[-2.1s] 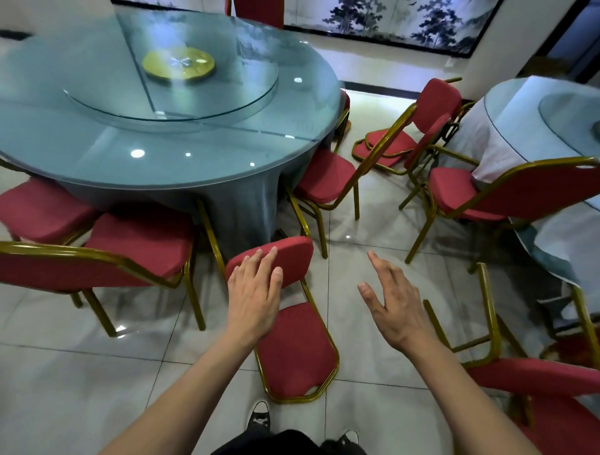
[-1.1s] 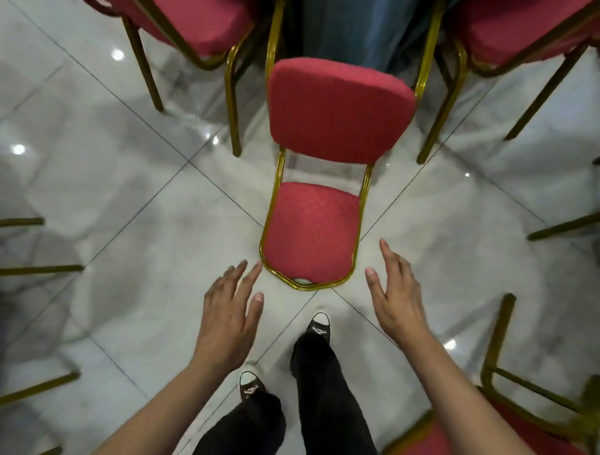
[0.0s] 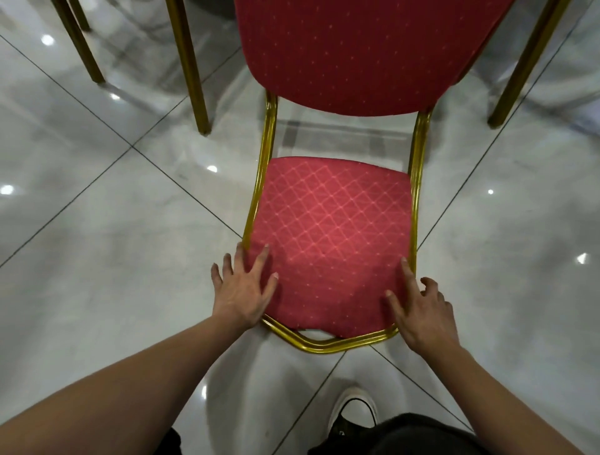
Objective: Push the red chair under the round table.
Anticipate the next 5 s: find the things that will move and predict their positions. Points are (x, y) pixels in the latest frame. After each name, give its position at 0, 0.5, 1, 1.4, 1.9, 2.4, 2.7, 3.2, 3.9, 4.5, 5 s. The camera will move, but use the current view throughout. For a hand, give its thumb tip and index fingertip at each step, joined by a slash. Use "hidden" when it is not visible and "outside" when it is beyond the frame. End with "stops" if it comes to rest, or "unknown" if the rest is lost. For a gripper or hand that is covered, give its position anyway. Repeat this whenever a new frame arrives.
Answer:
red chair with gold frame: (339, 141) (340, 137) (347, 143) (369, 105) (453, 7) hidden hidden hidden hidden hidden outside
left hand: (277, 272)/(265, 243) (276, 273)/(263, 240) (261, 305)/(241, 254) (124, 451)/(112, 319) unknown
right hand: (387, 290)/(406, 257) (375, 285)/(401, 253) (403, 313)/(434, 273) outside unknown

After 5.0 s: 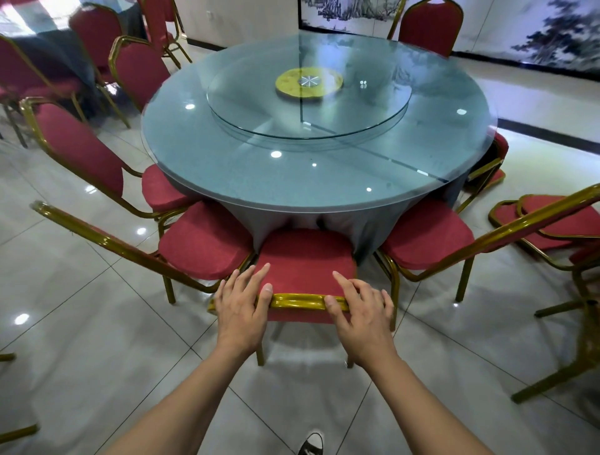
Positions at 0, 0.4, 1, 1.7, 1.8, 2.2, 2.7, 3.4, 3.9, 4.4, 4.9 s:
red chair with gold frame: (452, 236) (452, 236) (452, 236) (452, 236) (452, 236) (452, 236) (452, 236) (452, 236) (456, 231) (461, 225) (469, 218)
left hand: (264, 283)/(266, 264) (271, 256)/(272, 240) (270, 259)/(270, 243) (342, 231)/(339, 213) (367, 224)/(360, 206) (480, 216)/(454, 197) (567, 205)/(531, 189) (583, 175)/(539, 172) (593, 198)/(549, 199) (557, 192)/(511, 198) (536, 195)/(498, 196)
right hand: (332, 296)/(336, 273) (333, 265)/(338, 251) (333, 268)/(340, 249) (423, 241)/(425, 213) (448, 234)/(447, 205) (584, 213)/(572, 183) outside outside outside/(587, 173) outside/(565, 171) (596, 171)/(557, 169)

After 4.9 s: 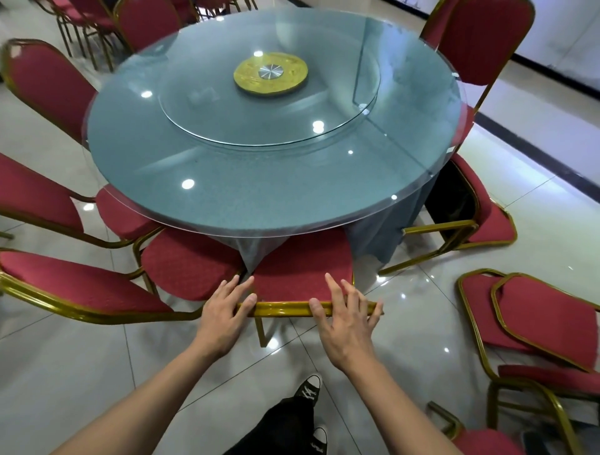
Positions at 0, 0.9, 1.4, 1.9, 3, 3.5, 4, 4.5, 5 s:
red chair with gold frame: (305, 280) (349, 258) stops
left hand: (250, 295)/(250, 276) (268, 262)/(273, 241) (336, 229)/(341, 212) (410, 205)/(408, 189) outside outside outside outside outside
right hand: (316, 298)/(328, 273) (336, 261)/(346, 236) (403, 242)/(417, 220) (483, 220)/(488, 203) outside outside outside outside outside

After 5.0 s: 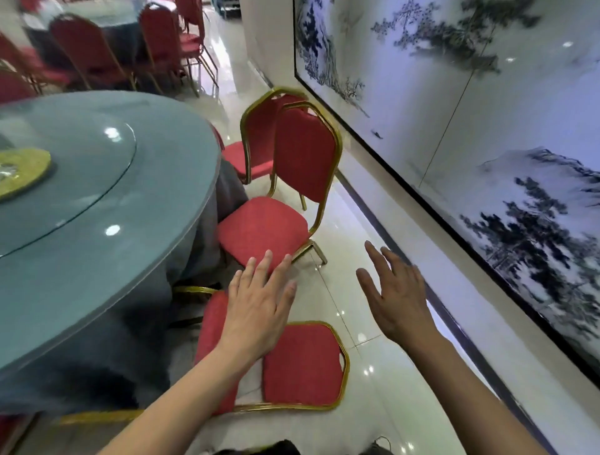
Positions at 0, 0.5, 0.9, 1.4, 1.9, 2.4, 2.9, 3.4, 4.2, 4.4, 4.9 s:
red chair with gold frame: (258, 364) (258, 364) (258, 364) (258, 364) (258, 364) (258, 364) (258, 364) (281, 361) (273, 363) (273, 362) (274, 356)
left hand: (293, 282)/(289, 254) (434, 266)/(404, 243) (431, 236)/(407, 220) (359, 206)/(335, 201) (314, 272)/(289, 279) (317, 325)/(299, 333) (314, 373)/(300, 381) (315, 385)/(302, 393) (327, 400)/(311, 411) (331, 407)/(313, 421) (334, 427)/(318, 438)
right hand: (367, 271)/(371, 246) (497, 268)/(482, 244) (487, 232)/(472, 216) (389, 195)/(373, 184) (330, 225)/(312, 222) (315, 284)/(301, 281) (313, 326)/(301, 321) (313, 340)/(300, 329) (327, 338)/(314, 329) (332, 338)/(318, 327) (328, 330)/(318, 318)

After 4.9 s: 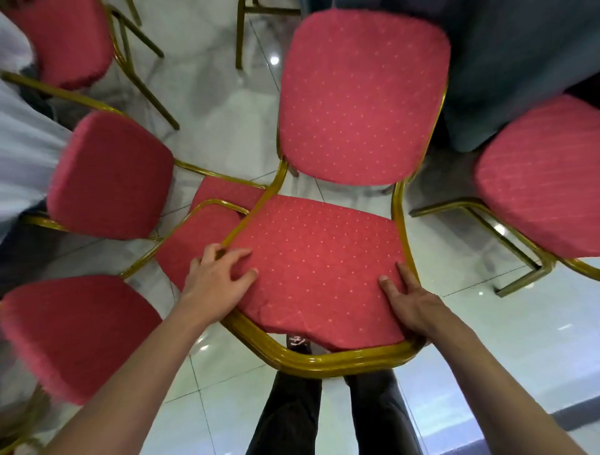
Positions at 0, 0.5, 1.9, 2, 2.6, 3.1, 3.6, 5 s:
red chair with gold frame: (342, 192) (353, 156) (381, 63) (372, 65) (330, 31) (317, 29) (345, 55) (345, 55)
left hand: (256, 267)/(251, 249) (242, 197)/(250, 169) outside outside outside outside outside unknown
right hand: (382, 272)/(401, 259) (411, 198)/(417, 203) outside outside outside outside outside unknown

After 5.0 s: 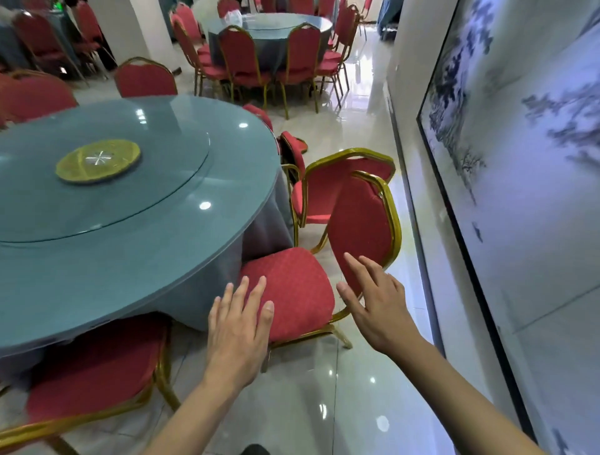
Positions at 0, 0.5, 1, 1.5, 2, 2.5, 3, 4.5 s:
red chair with gold frame: (319, 277) (319, 277) (319, 277) (319, 277) (319, 277) (309, 289) (310, 294) (277, 318)
left hand: (266, 305)/(262, 276) (336, 254)/(327, 237) (363, 206)/(355, 199) (364, 182)/(349, 182) (392, 181)/(371, 179) (389, 188)/(369, 200) (393, 209)/(374, 208) (291, 290)/(295, 300)
right hand: (344, 281)/(346, 254) (393, 246)/(396, 225) (393, 189)/(391, 176) (374, 163)/(367, 155) (359, 173)/(344, 173) (351, 168)/(344, 184) (361, 172)/(362, 194) (345, 246)/(333, 246)

